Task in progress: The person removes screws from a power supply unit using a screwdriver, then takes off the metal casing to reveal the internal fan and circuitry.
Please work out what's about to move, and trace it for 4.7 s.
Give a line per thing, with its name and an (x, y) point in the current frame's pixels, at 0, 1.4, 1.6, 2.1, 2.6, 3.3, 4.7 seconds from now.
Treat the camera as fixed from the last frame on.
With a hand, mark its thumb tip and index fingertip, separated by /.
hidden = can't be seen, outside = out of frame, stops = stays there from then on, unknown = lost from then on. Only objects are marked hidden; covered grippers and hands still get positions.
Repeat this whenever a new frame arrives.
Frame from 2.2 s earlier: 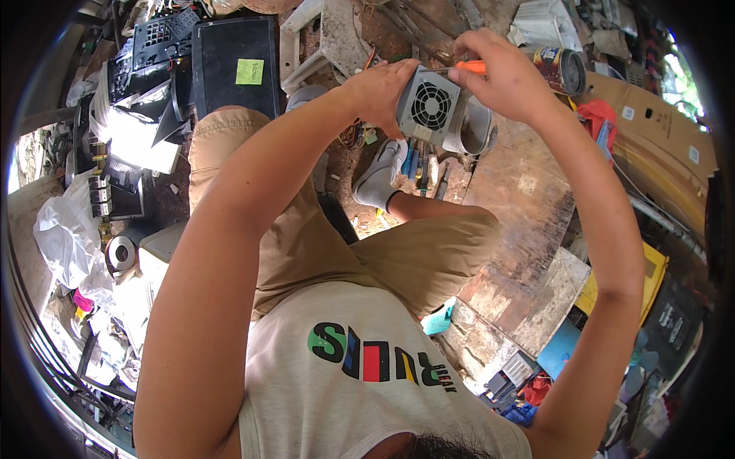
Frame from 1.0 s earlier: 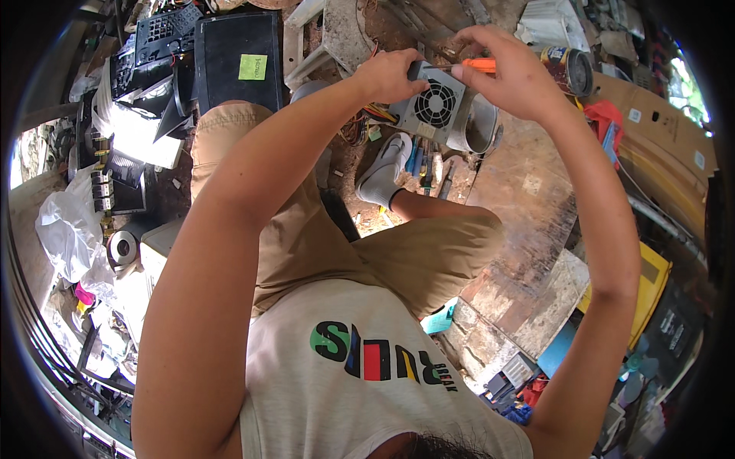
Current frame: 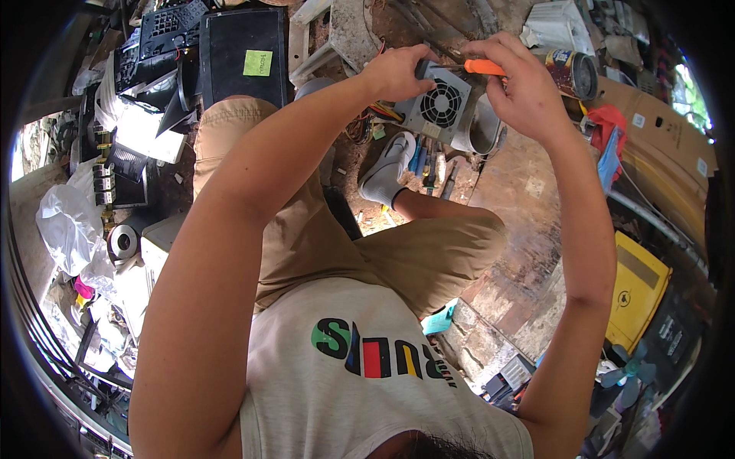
orange-handled screwdriver: (478, 67) (477, 67) (489, 70) (522, 109) (457, 152) (461, 161) (533, 203)
power supply unit with circuit board and cables: (438, 104) (437, 104) (436, 104) (435, 103) (431, 100) (428, 128) (504, 132)
left hand: (431, 85)/(430, 61) (433, 85)/(432, 60) (431, 84)/(431, 58) (433, 74)/(433, 63) (446, 94)/(401, 23) (443, 126)/(441, 80) (522, 145)/(504, 114)
right hand: (474, 74)/(469, 43) (479, 70)/(475, 40) (490, 74)/(486, 49) (532, 114)/(529, 108) (466, 148)/(459, 142) (461, 174)/(430, 140) (557, 199)/(523, 161)

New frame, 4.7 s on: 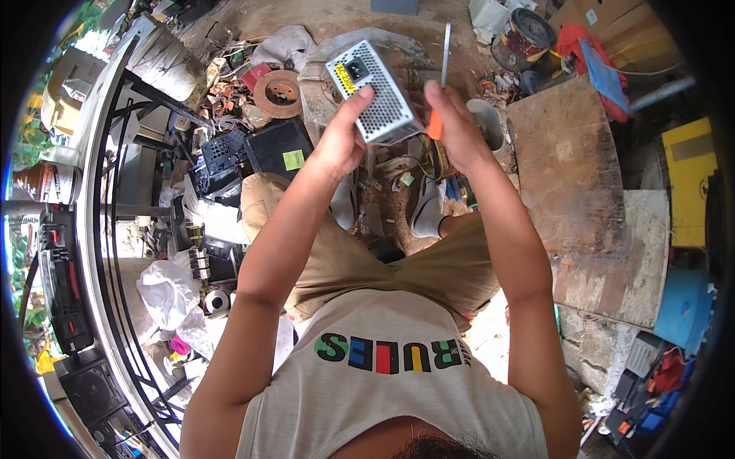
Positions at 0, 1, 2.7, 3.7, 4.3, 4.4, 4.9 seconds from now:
orange-handled screwdriver: (438, 115) (447, 129) (408, 123) (430, 134) (425, 164) (424, 165) (419, 174)
power supply unit with circuit board and cables: (372, 93) (352, 108) (350, 126) (399, 150) (384, 157) (381, 159) (377, 167)
left hand: (364, 88)/(382, 87) (313, 87)/(358, 89) (315, 117)/(361, 104) (381, 160)/(378, 126) (363, 187)/(382, 106) (356, 188)/(388, 115) (355, 197)/(387, 121)
right hand: (420, 92)/(418, 100) (407, 143)/(429, 114) (377, 129)/(398, 125) (407, 163)/(405, 125) (389, 203)/(417, 157) (388, 205)/(415, 160) (385, 208)/(411, 162)

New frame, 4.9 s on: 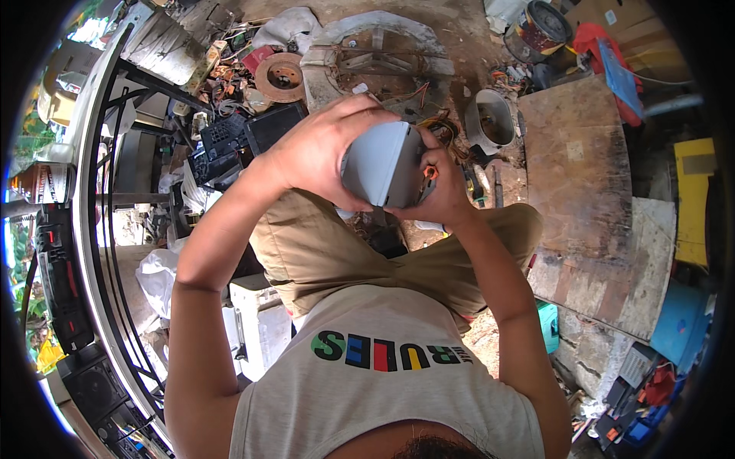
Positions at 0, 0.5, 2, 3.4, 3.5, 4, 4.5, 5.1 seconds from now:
orange-handled screwdriver: (430, 173) (444, 157) (437, 161) (447, 146) (449, 147) (461, 119) (451, 152) (426, 159)
power supply unit with circuit board and cables: (385, 165) (410, 145) (399, 148) (416, 162) (415, 163) (424, 141) (440, 127) (451, 121)
left hand: (359, 198)/(398, 117) (377, 182)/(366, 103) (386, 148)/(387, 99) (397, 166)/(389, 154) (391, 163)/(387, 153) (392, 129)/(382, 86) (434, 172)/(392, 126) (418, 155)/(397, 128)
right hand: (391, 207)/(422, 161) (405, 184)/(424, 130) (405, 187)/(425, 139) (410, 185)/(436, 136) (410, 183)/(438, 136) (437, 123)/(429, 110) (483, 118)/(449, 112) (464, 116)/(426, 112)

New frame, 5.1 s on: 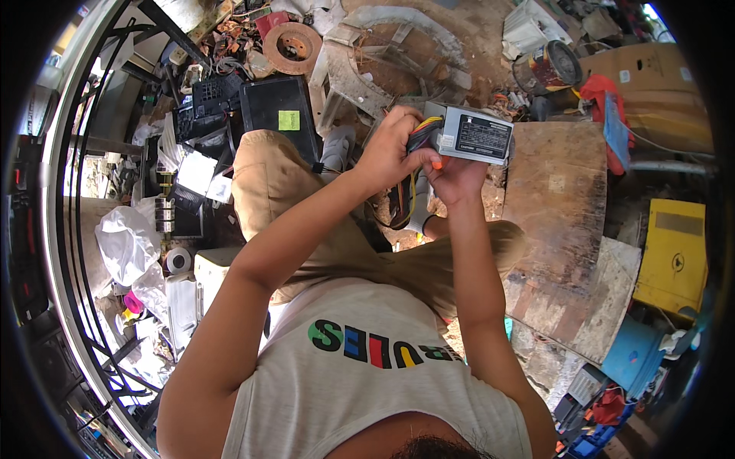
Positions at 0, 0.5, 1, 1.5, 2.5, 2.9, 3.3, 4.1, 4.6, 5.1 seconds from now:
orange-handled screwdriver: (436, 164) (490, 174) (540, 157) (466, 150) (452, 120) (457, 125) (472, 126) (502, 128) (502, 124) (576, 147)
power supply unit with circuit board and cables: (473, 135) (412, 120) (418, 113) (414, 111) (414, 124) (416, 131) (415, 130) (427, 116) (416, 108) (412, 64)
gray metal casing cover with fan: hidden hidden hidden hidden hidden hidden (438, 125) (463, 120) (466, 123) (512, 129)
left hand: (438, 160)/(423, 129) (426, 154)/(408, 133) (418, 139)/(411, 123) (423, 142)/(413, 122) (398, 162)/(402, 150) (394, 168)/(401, 161) (381, 169)/(391, 162) (418, 135)/(367, 92) (432, 115)/(396, 80) (392, 59)/(396, 59)
right hand: (483, 133)/(448, 120) (484, 173)/(482, 165) (509, 160)/(519, 131) (477, 156)/(481, 138) (424, 133)/(440, 134) (432, 138)/(448, 128) (448, 144)/(459, 125) (480, 141)/(485, 122) (468, 131)/(485, 110) (501, 151)/(535, 116)

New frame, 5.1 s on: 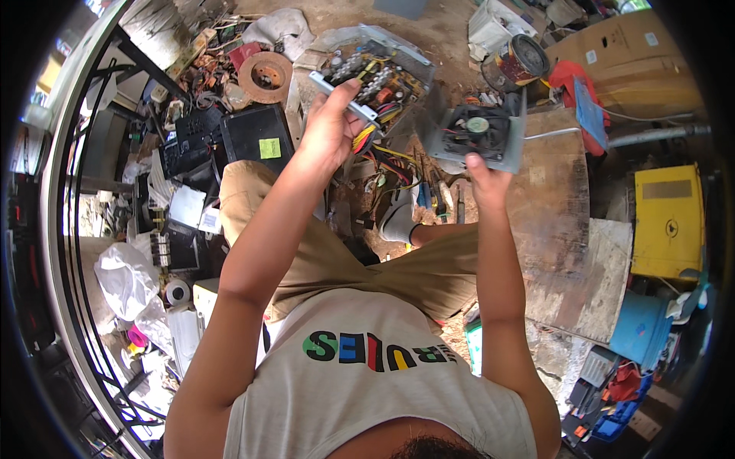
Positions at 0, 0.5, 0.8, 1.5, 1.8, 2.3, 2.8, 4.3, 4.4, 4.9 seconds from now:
orange-handled screwdriver: (540, 135) (464, 121) (421, 157) (486, 158) (442, 226) (444, 216) (517, 168) (405, 124) stops
power supply unit with circuit board and cables: (373, 83) (353, 95) (353, 78) (328, 88) (314, 104) (321, 110) stops
gray metal casing cover with fan: (477, 130) (419, 128) (403, 129) (372, 122) (347, 133) (359, 137) (383, 118) (364, 98) stops
left hand: (354, 81)/(359, 80) (352, 105)/(347, 87) (349, 86)/(347, 69) (320, 91)/(325, 89) (305, 99)/(311, 109) (315, 102)/(308, 109) (408, 166)/(408, 128) (363, 82)/(336, 85) (361, 84)/(337, 85) (369, 86)/(340, 84)
right hand: (465, 153)/(497, 113) (424, 138)/(431, 122) (421, 140)/(419, 130) (487, 153)/(479, 159) (439, 223)/(442, 227) (446, 211)/(442, 210) (519, 167)/(516, 158) (409, 123)/(406, 119) (406, 122)/(401, 118) (401, 130)/(396, 114)

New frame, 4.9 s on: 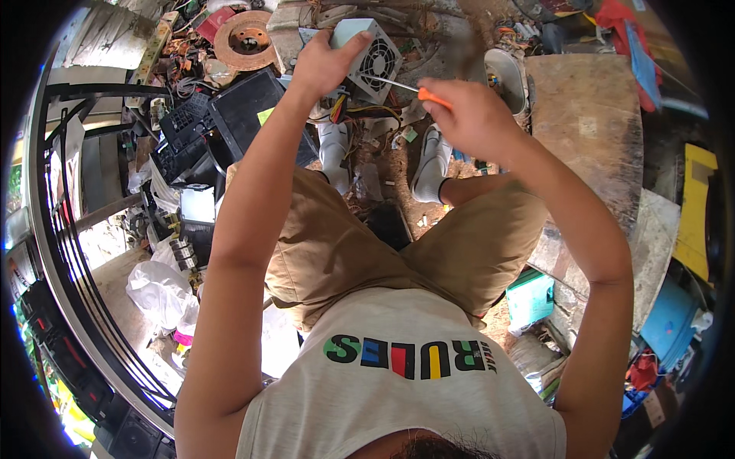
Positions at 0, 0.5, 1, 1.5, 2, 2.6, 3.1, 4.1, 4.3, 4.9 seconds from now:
orange-handled screwdriver: (427, 95) (434, 74) (439, 75) (443, 75) (446, 79) (449, 73) (448, 72) (451, 82) (480, 83) (390, 75)
left hand: (369, 38)/(330, 38) (361, 29)/(337, 23) (370, 32)/(333, 37) (371, 31)/(330, 35) (376, 32)/(335, 34) (376, 31)/(335, 33) (375, 31)/(334, 33) (376, 30)/(331, 32) stops
right hand: (426, 103)/(415, 78) (452, 65)/(455, 71) (445, 76)/(440, 67) (440, 77)/(440, 63) (440, 79)/(442, 66) (458, 69)/(457, 54) (456, 75)/(457, 56) (458, 86)/(456, 71) (478, 91)/(483, 72) (366, 70)/(380, 84)

